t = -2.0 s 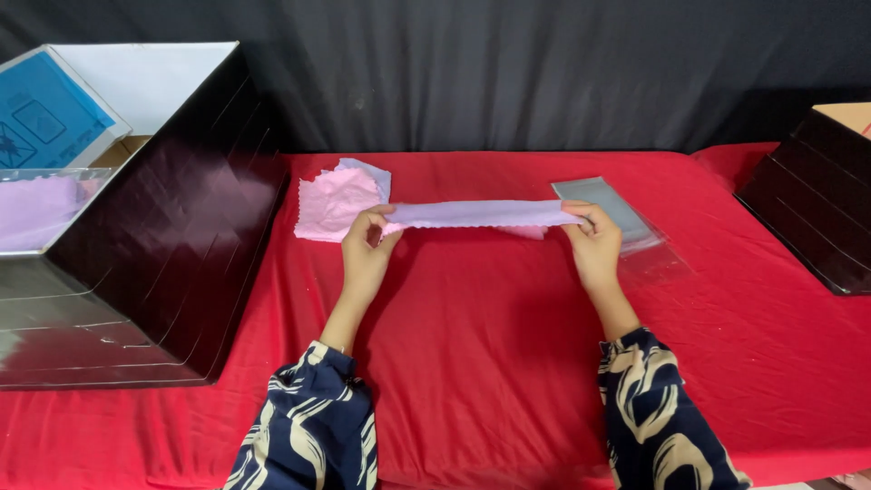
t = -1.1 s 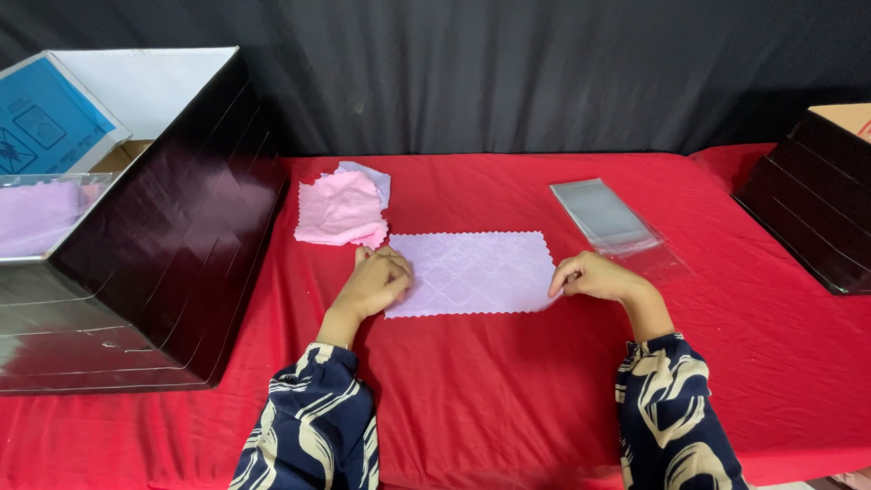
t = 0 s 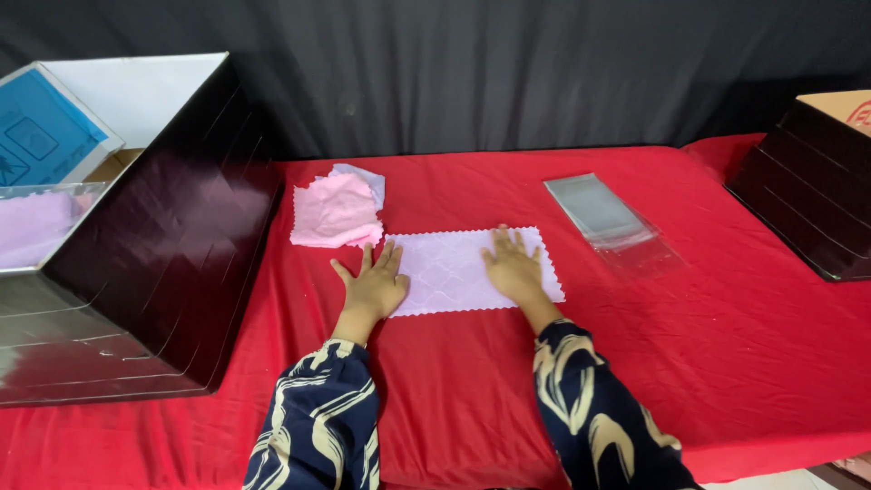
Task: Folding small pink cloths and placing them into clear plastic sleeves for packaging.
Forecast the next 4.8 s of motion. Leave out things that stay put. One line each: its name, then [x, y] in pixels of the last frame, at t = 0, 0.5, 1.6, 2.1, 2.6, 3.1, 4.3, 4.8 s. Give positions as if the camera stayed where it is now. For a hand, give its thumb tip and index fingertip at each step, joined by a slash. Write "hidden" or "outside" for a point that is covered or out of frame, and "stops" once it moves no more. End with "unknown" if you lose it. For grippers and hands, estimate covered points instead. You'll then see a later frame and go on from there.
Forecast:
left hand: [398, 278]/[398, 249] [383, 281]/[389, 251] [443, 275]/[439, 255] [407, 261]/[394, 243] [401, 270]/[376, 269] [399, 272]/[396, 259] [439, 249]/[437, 224] [396, 256]/[375, 232]
right hand: [483, 248]/[494, 231] [454, 266]/[459, 242] [450, 267]/[452, 244] [511, 249]/[520, 234] [532, 254]/[550, 250] [538, 262]/[539, 246] [457, 271]/[459, 241] [464, 278]/[474, 248]

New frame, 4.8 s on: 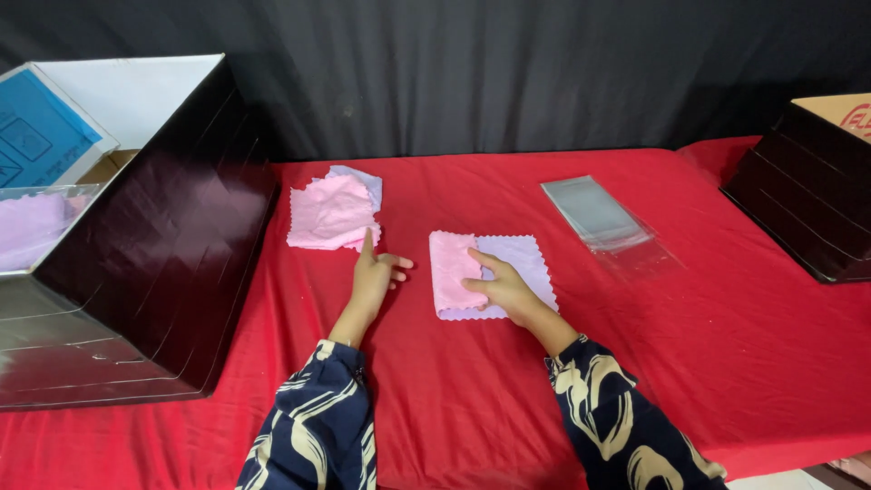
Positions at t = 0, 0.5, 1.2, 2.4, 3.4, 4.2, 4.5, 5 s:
left hand: [394, 260]/[373, 236] [445, 279]/[441, 255] [454, 258]/[444, 241] [449, 256]/[437, 235] [450, 274]/[438, 254] [454, 279]/[443, 255] [456, 284]/[448, 259] [473, 290]/[448, 258]
right hand: [462, 282]/[473, 252] [459, 290]/[470, 256] [461, 291]/[473, 257] [463, 291]/[477, 259] [464, 293]/[477, 264] [464, 295]/[476, 266] [466, 294]/[478, 269] [505, 292]/[514, 262]

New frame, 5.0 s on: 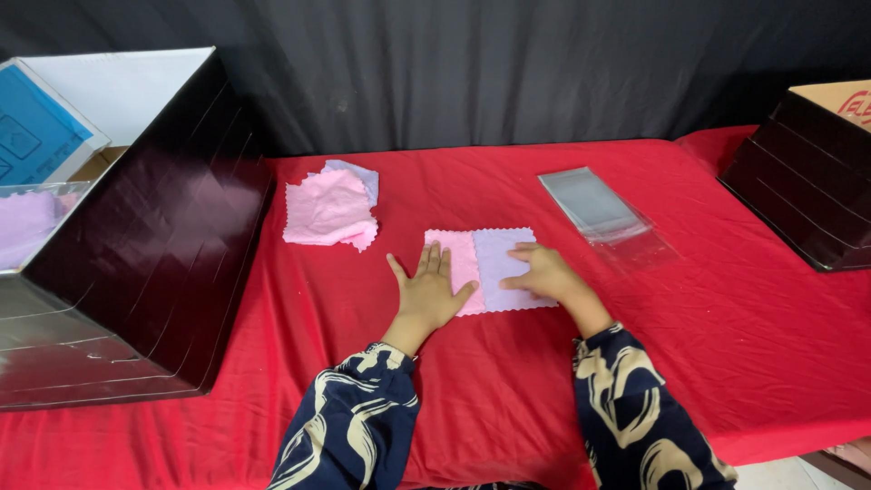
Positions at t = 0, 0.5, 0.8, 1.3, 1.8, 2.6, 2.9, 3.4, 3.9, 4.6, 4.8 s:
pink and lavender cloth: [487, 271] [487, 271] [488, 270] [489, 271] [474, 269] [455, 260] [454, 264] [453, 263] [454, 267] [455, 260] [453, 250]
left hand: [471, 282]/[446, 251] [472, 282]/[446, 251] [472, 282]/[446, 252] [471, 281]/[448, 253] [446, 248]/[453, 241] [438, 228]/[446, 232] [431, 229]/[438, 238] [432, 235]/[435, 241] [432, 274]/[453, 267] [437, 274]/[440, 267] [428, 260]/[435, 260]
right hand: [503, 284]/[513, 254] [539, 278]/[555, 246] [537, 259]/[555, 262] [526, 271]/[542, 267] [500, 262]/[507, 245] [452, 293]/[444, 285] [448, 301]/[444, 297] [442, 303]/[436, 301] [475, 269]/[459, 267] [488, 295]/[469, 264] [473, 288]/[470, 266]

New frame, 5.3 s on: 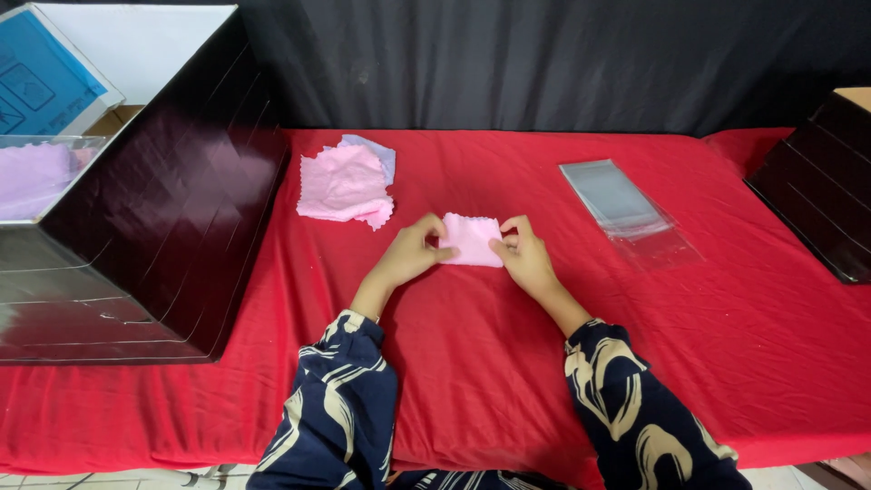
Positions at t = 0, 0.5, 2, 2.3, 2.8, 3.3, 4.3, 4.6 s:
pink and lavender cloth: [471, 241] [473, 241] [473, 241] [473, 241] [473, 241] [473, 241] [477, 233] [540, 228]
clear plastic sleeve: hidden hidden [623, 219] [624, 220] [550, 157] [444, 179] [439, 209] [461, 232]
left hand: [459, 253]/[446, 239] [451, 244]/[454, 228] [457, 234]/[435, 217] [463, 240]/[445, 225] [469, 232]/[459, 210] [449, 216]/[429, 193] [413, 224]/[413, 205] [460, 254]/[434, 219]
right hand: [493, 242]/[502, 230] [491, 243]/[481, 226] [602, 217]/[615, 215] [606, 223]/[616, 221] [550, 219]/[557, 191] [482, 247]/[484, 219] [494, 240]/[503, 225] [545, 234]/[550, 219]

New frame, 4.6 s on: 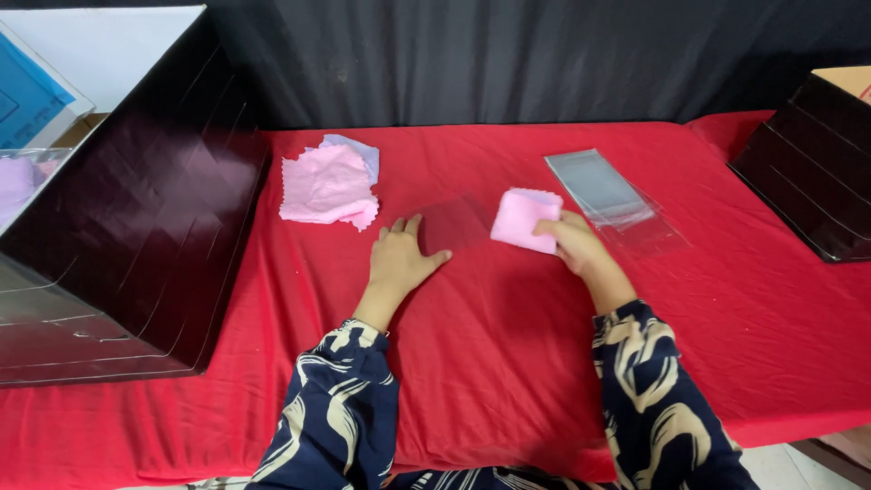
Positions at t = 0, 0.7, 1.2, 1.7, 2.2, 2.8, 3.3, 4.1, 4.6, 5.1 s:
pink and lavender cloth: [527, 220] [554, 189] [513, 198] [466, 279] [461, 265] [461, 253] [469, 245] [461, 242] [462, 241] [460, 233]
clear plastic sleeve: [446, 229] [460, 251] [449, 236] [444, 223] [437, 215] [453, 221] [453, 221] [454, 215] [454, 216] [459, 223]
left hand: [446, 250]/[419, 217] [437, 251]/[449, 241] [438, 255]/[438, 243] [437, 243]/[431, 242] [439, 240]/[435, 239] [434, 237]/[441, 229] [432, 249]/[434, 229] [431, 246]/[435, 240] [435, 245]/[438, 240] [449, 260]/[446, 243]
right hand: [531, 226]/[537, 211] [543, 204]/[567, 178] [511, 220]/[521, 194] [478, 280]/[457, 271] [473, 264]/[459, 255] [478, 259]/[466, 246] [490, 249]/[480, 235] [479, 259]/[467, 246] [474, 272]/[475, 251] [471, 256]/[475, 241]

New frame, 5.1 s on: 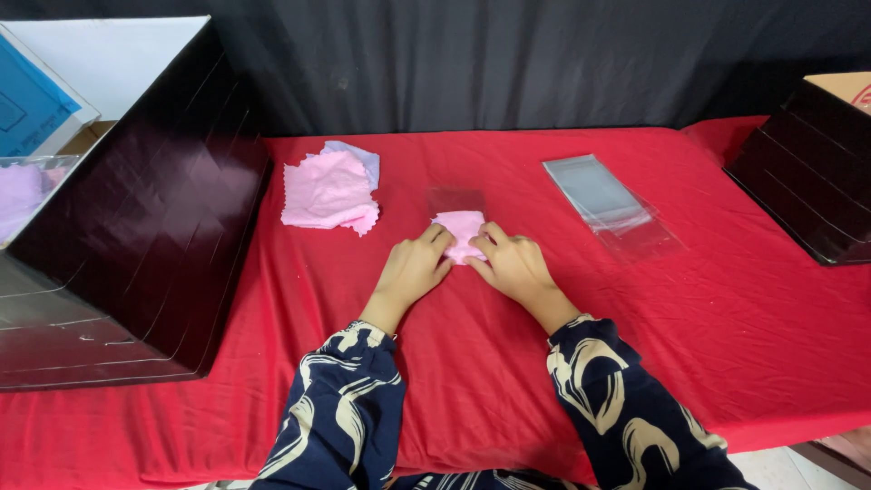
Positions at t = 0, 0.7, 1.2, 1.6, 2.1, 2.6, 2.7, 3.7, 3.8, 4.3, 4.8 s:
pink and lavender cloth: [460, 237] [458, 238] [455, 234] [454, 232] [449, 228] [452, 229] [453, 230] [480, 261] [480, 262] [476, 258] [471, 251]
clear plastic sleeve: [459, 227] [457, 231] [455, 238] [456, 240] [452, 239] [455, 239] [455, 240] [481, 244] [481, 244] [477, 242] [465, 226]
left hand: [449, 264]/[446, 247] [456, 262]/[452, 258] [452, 263]/[451, 244] [447, 262]/[446, 242] [437, 254]/[442, 247] [420, 265]/[432, 263] [424, 266]/[432, 264] [440, 225]/[449, 243] [438, 229]/[446, 247] [434, 224]/[439, 235] [450, 221]/[472, 219]
right hand: [471, 260]/[475, 245] [480, 261]/[482, 255] [474, 259]/[481, 246] [474, 259]/[474, 241] [482, 253]/[480, 248] [493, 259]/[486, 252] [491, 260]/[487, 254] [521, 210]/[509, 222] [524, 211]/[514, 223] [525, 211]/[515, 225] [461, 253]/[475, 228]

